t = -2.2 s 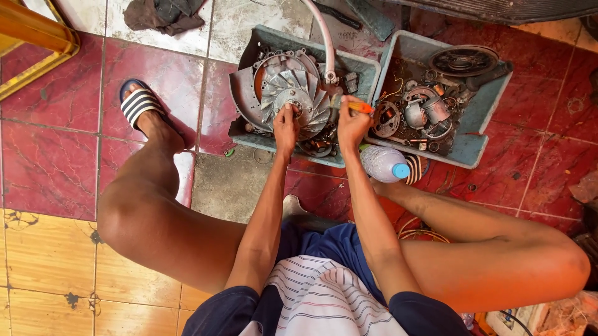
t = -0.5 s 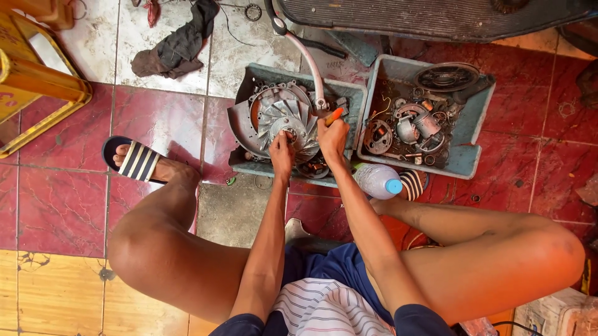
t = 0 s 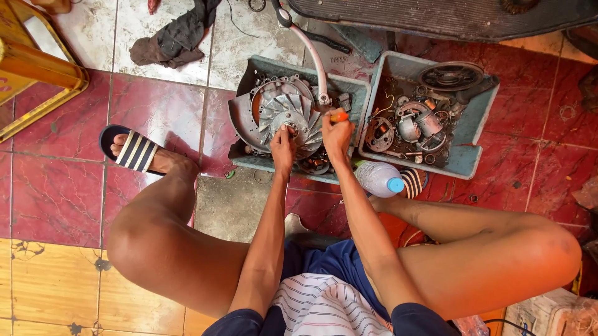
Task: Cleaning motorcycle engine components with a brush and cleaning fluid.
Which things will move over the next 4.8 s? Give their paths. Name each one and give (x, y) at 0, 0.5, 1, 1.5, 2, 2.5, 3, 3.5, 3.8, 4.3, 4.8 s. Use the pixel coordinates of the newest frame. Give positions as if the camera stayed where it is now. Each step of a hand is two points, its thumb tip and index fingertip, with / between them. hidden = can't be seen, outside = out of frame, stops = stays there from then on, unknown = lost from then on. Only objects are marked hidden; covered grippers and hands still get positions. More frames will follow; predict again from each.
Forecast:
orange-handled brush: (335, 117) (333, 115) (338, 114) (338, 108) (327, 118) (326, 117) (329, 117) (331, 110) (324, 107) (327, 111) (324, 107)
right hand: (326, 115)/(323, 116) (325, 117)/(324, 124) (330, 113)/(328, 115) (332, 107)/(330, 105) (319, 114)/(319, 111) (318, 114)/(319, 112) (318, 115)/(317, 111) (321, 112)/(319, 111) (317, 112)/(317, 120) (317, 107)/(317, 106) (313, 109)/(311, 109)

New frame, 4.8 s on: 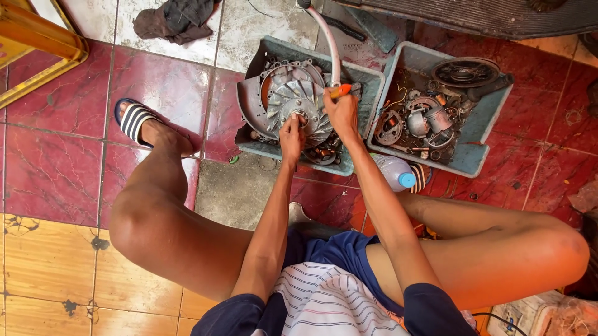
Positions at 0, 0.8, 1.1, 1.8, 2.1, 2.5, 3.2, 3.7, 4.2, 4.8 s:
orange-handled brush: (335, 92) (349, 110) (341, 109) (347, 104) (336, 98) (338, 100) (335, 90) (326, 90) (340, 96) (330, 100)
round finned metal flywheel: (299, 113) (301, 123) stops
right hand: (323, 94)/(321, 94) (340, 104)/(339, 99) (330, 105)/(329, 103) (340, 103)/(338, 99) (334, 98)/(332, 107) (331, 96)/(329, 95) (323, 96)/(320, 92) (322, 90)/(320, 88) (332, 92)/(327, 87) (323, 101)/(317, 98)

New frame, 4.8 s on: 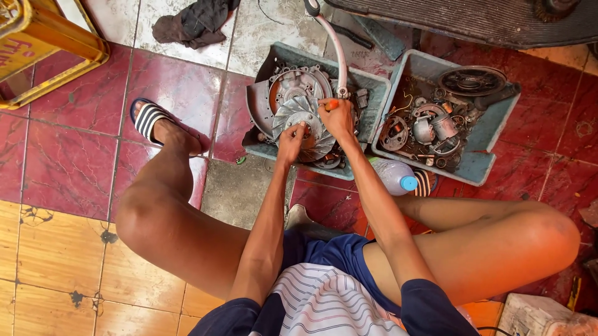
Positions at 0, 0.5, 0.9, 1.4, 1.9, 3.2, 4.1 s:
orange-handled brush: (330, 105) (322, 101) (331, 111) (329, 120) (314, 106) (307, 88) (342, 141)
right hand: (323, 107)/(318, 103) (316, 99)/(309, 96) (321, 114)/(316, 108) (322, 116)/(323, 127) (306, 100)/(314, 111) (295, 88)/(305, 97) (336, 136)/(337, 145)

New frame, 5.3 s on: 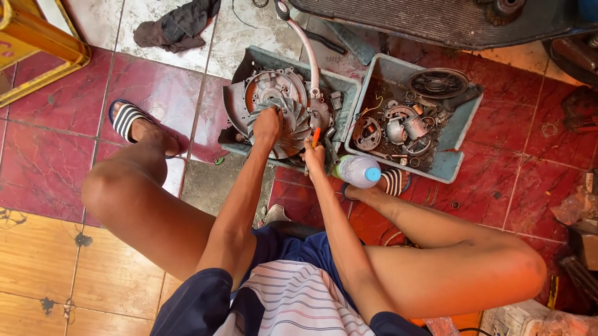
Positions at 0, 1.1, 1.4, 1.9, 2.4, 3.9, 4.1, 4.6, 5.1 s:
orange-handled brush: (314, 143) (316, 130) (314, 127) (296, 132) (304, 141) (306, 144) (310, 148) (308, 157) (330, 132)
round finned metal flywheel: (279, 125) (287, 126) (293, 141) (283, 130) (276, 132) (273, 123) (276, 126) (288, 129) (289, 136)
left hand: (278, 113)/(277, 116) (272, 112)/(277, 117) (282, 106)/(283, 126) (277, 101)/(272, 106) (269, 115)/(252, 114) (264, 103)/(251, 110) (267, 104)/(254, 109) (285, 97)/(272, 101) (274, 106)/(269, 106)
right hand: (306, 139)/(309, 139) (297, 128)/(308, 137) (299, 128)/(306, 141) (284, 117)/(284, 119) (287, 137)/(302, 139) (287, 137)/(301, 137) (292, 140)/(309, 142) (300, 151)/(300, 159) (324, 126)/(329, 115)

